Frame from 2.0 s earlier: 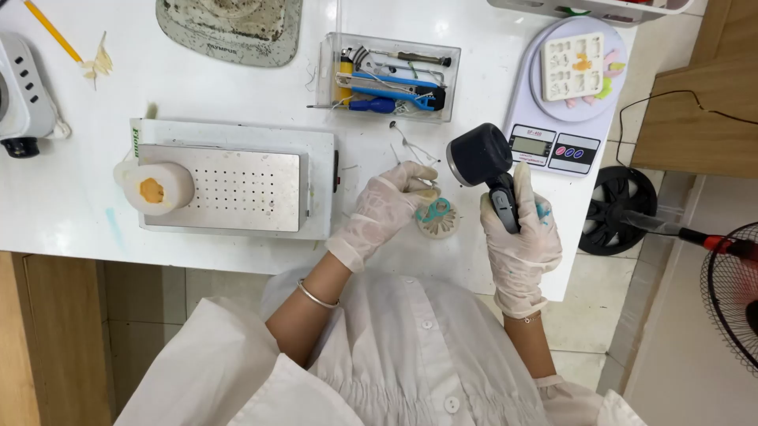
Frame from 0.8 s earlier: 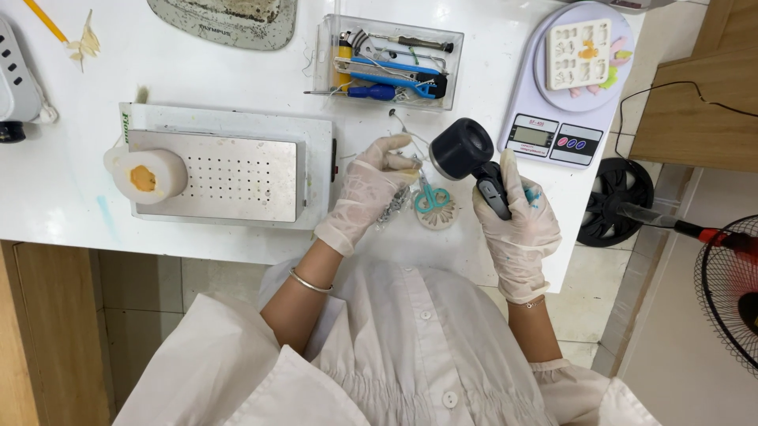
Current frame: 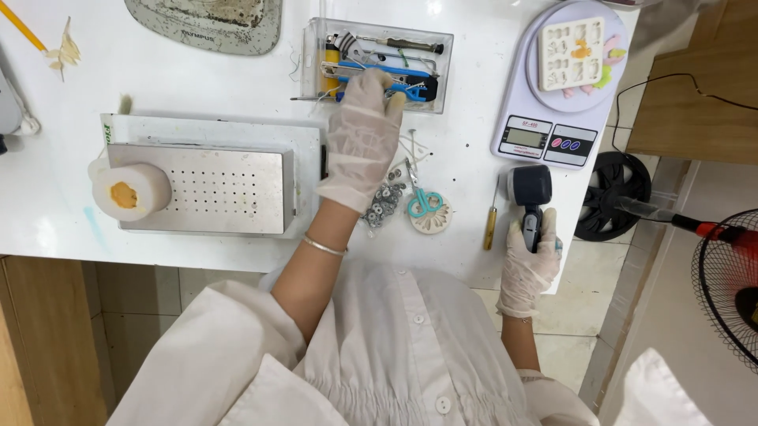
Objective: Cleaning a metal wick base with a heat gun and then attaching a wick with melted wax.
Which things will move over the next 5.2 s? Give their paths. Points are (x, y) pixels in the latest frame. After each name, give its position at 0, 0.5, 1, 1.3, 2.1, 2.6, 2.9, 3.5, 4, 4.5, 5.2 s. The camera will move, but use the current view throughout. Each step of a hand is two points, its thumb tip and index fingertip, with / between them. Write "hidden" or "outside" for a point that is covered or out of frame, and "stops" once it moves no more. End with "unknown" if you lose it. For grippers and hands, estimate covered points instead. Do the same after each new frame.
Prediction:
black handheld fan-style blower: (531, 202) (512, 197) (516, 216) stops
short white wick: hidden hidden hidden hidden (475, 259) (465, 275) (440, 306) (404, 328) (459, 248) hidden hidden
left hand: (400, 92)/(384, 83) (411, 71)/(414, 70) (399, 49)/(403, 59) (400, 45)/(395, 45) (456, 262)/(472, 260) (448, 290)/(440, 284) (426, 325)/(408, 320) (391, 368)/(386, 352) (396, 203)/(385, 189) (388, 165)/(388, 161) (390, 173)/(397, 168)
right hand: (513, 225)/(548, 211) (493, 220)/(531, 205) (517, 206)/(553, 182) (527, 210)/(548, 189) (514, 245)/(491, 223) (477, 260)/(473, 245) (444, 310)/(442, 276) (414, 337)/(409, 327) (465, 253)/(465, 242) (539, 299)/(535, 293) (531, 288)/(528, 283)

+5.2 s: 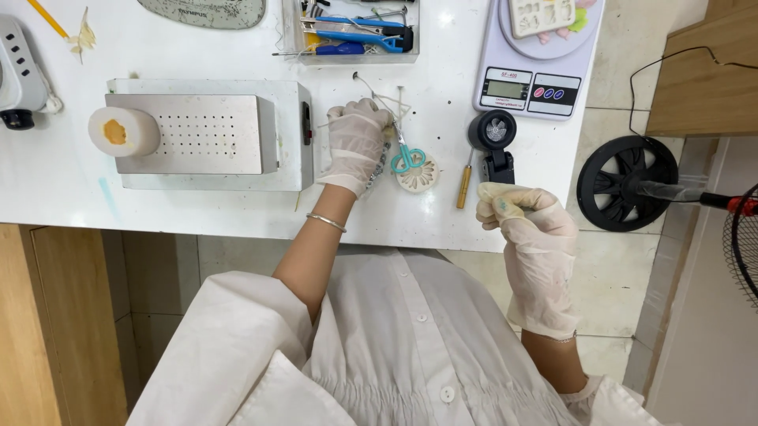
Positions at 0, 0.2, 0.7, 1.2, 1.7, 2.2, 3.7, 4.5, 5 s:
short white wick: hidden hidden (433, 197) (137, 253) outside outside outside (49, 291) (52, 302)
small round metal wick base: hidden hidden (394, 151) (188, 190) (11, 239) outside outside (50, 291) (56, 306)
left hand: (378, 131)/(385, 126) (381, 120)/(384, 119) (376, 148)/(388, 148) (173, 196)/(169, 177) (24, 252)/outside outside (10, 314)/outside (64, 270)/(69, 271) (40, 287)/(68, 279)
right hand: (502, 202)/(500, 199) (506, 204)/(503, 202) (446, 214)/(458, 216) (161, 266)/(142, 277) outside outside/(9, 301) outside (28, 307)/outside (50, 313)/(15, 285)

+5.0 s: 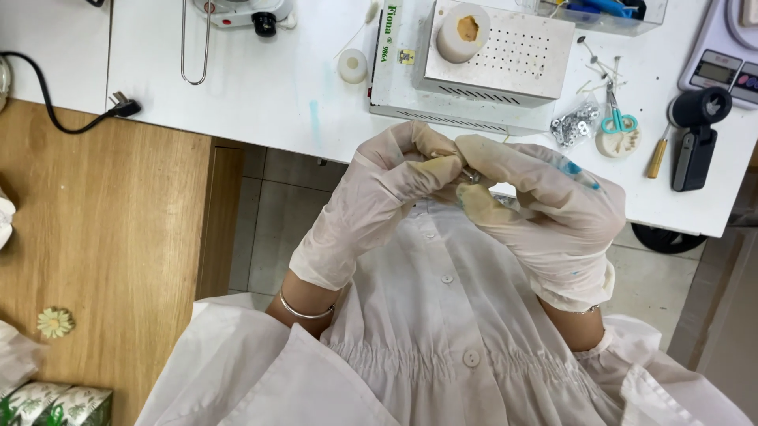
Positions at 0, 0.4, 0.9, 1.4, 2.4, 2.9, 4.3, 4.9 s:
short white wick: (465, 173) (451, 152) (355, 118) outside outside outside outside outside
small round metal wick base: (471, 176) (460, 154) (356, 117) (128, 5) outside outside outside outside
left hand: (444, 159)/(448, 160) (424, 149)/(440, 146) (343, 121)/(359, 114) (101, 7)/outside outside outside outside outside
right hand: (464, 183)/(488, 141) (452, 168)/(467, 128) (353, 125)/(334, 87) outside outside outside outside outside

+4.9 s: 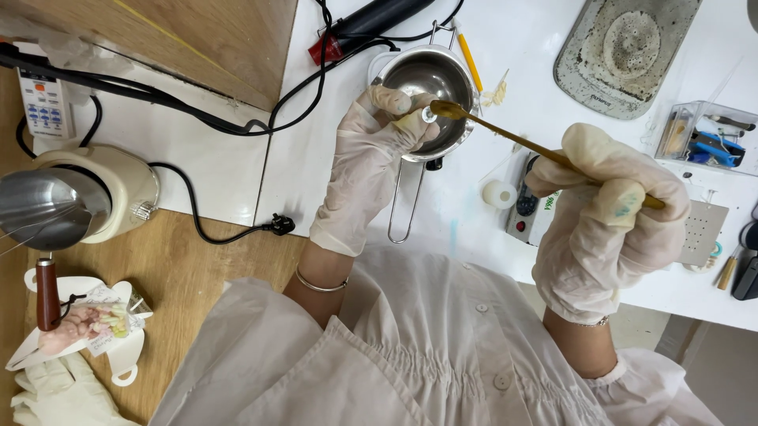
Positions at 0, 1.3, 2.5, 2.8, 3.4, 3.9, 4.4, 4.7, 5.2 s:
black handheld fan-style blower: (747, 260) (747, 260) (747, 260) (747, 260) outside outside outside outside (721, 366)
long gold spoon: (540, 150) (425, 127) stops
short white wick: (422, 116) (473, 167) (612, 259) (656, 293) (672, 305) (705, 312) (660, 300) (651, 306) (671, 299)
small round metal wick base: (429, 114) (481, 168) (621, 263) (663, 295) (692, 312) (728, 322) (684, 311) (673, 320) (690, 310)
left hand: (414, 119)/(399, 106) (459, 167)/(453, 154) (614, 266)/(614, 258) (661, 302)/(658, 291) (684, 316)/(685, 311) (717, 322)/(725, 315) (671, 312)/(678, 308) (662, 318)/(668, 312) (683, 307)/(686, 302)
right hand: (623, 202)/(601, 171) (463, 201)/(510, 138) outside (749, 273)/outside outside outside (734, 377)/outside (727, 383)/outside (691, 369)/(719, 373)

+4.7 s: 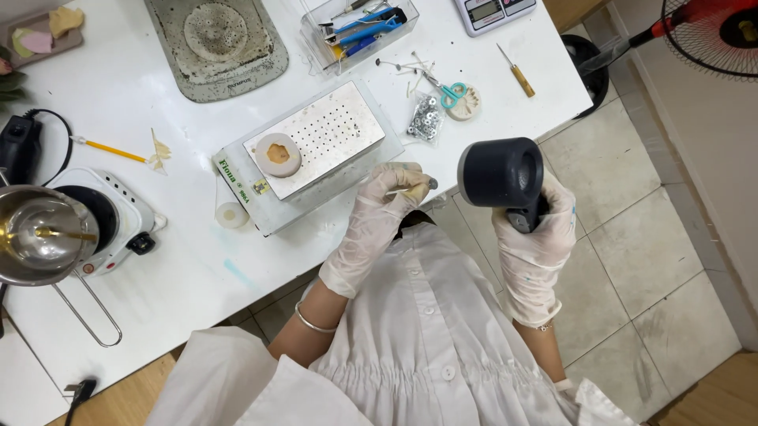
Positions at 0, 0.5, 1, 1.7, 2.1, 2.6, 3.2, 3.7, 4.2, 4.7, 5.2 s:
black handheld fan-style blower: (512, 183) (518, 179) (560, 132) (555, 127) (550, 132) (553, 129) (558, 124) (554, 124) (550, 120) stops
short white wick: (407, 188) (435, 162) (477, 132) (484, 136) (483, 137) (483, 142) (485, 145) (485, 138) (484, 136) (481, 138) (473, 140)
small round metal wick base: (432, 183) (458, 157) (495, 125) (502, 128) (501, 128) (501, 130) (503, 134) (500, 128) (500, 125) (499, 126) (491, 127)
left hand: (422, 190)/(426, 180) (449, 160)/(450, 153) (491, 131)/(490, 124) (498, 133)/(495, 126) (495, 132)/(493, 126) (498, 138)/(493, 130) (502, 141)/(497, 136) (497, 136)/(493, 132) (497, 134)/(493, 128) (496, 136)/(490, 131) (487, 135)/(481, 132)
right hand: (501, 200)/(532, 177) (498, 203)/(524, 186) (550, 159)/(564, 132) (547, 159)/(559, 133) (546, 160)/(556, 132) (552, 157)/(561, 131) (556, 155)/(565, 129) (550, 152)/(563, 129) (545, 151)/(558, 127) stops

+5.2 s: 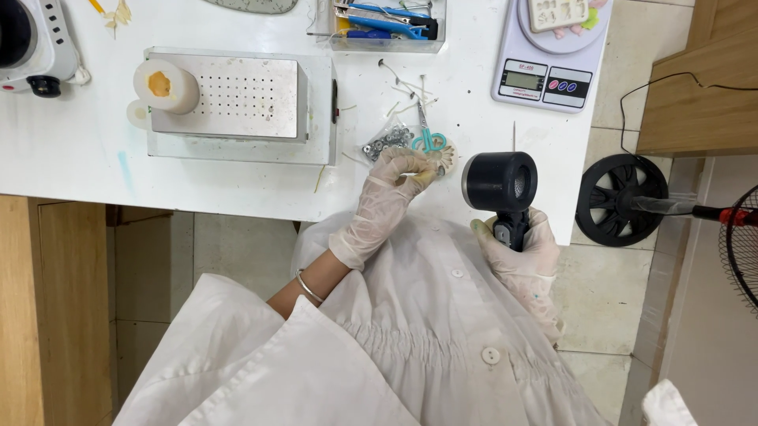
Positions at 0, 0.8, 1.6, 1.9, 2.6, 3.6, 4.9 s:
black handheld fan-style blower: (505, 196) (510, 184) (490, 208) (498, 215) (501, 220) (490, 210) (492, 196)
short white wick: (416, 174) (417, 175) (414, 198) (421, 212) (422, 222) (418, 212) (432, 202)
small round metal wick base: (441, 172) (437, 175) (429, 197) (436, 208) (438, 220) (432, 208) (445, 198)
left hand: (431, 177)/(428, 171) (431, 184)/(428, 173) (421, 203)/(422, 196) (422, 215)/(431, 206) (412, 231)/(431, 219) (409, 222)/(421, 211) (441, 207)/(434, 199)
right hand: (476, 223)/(505, 211) (481, 218)/(495, 210) (474, 240)/(495, 224) (482, 248)/(503, 235) (482, 255)/(504, 242) (483, 240)/(522, 196) (490, 228)/(517, 183)

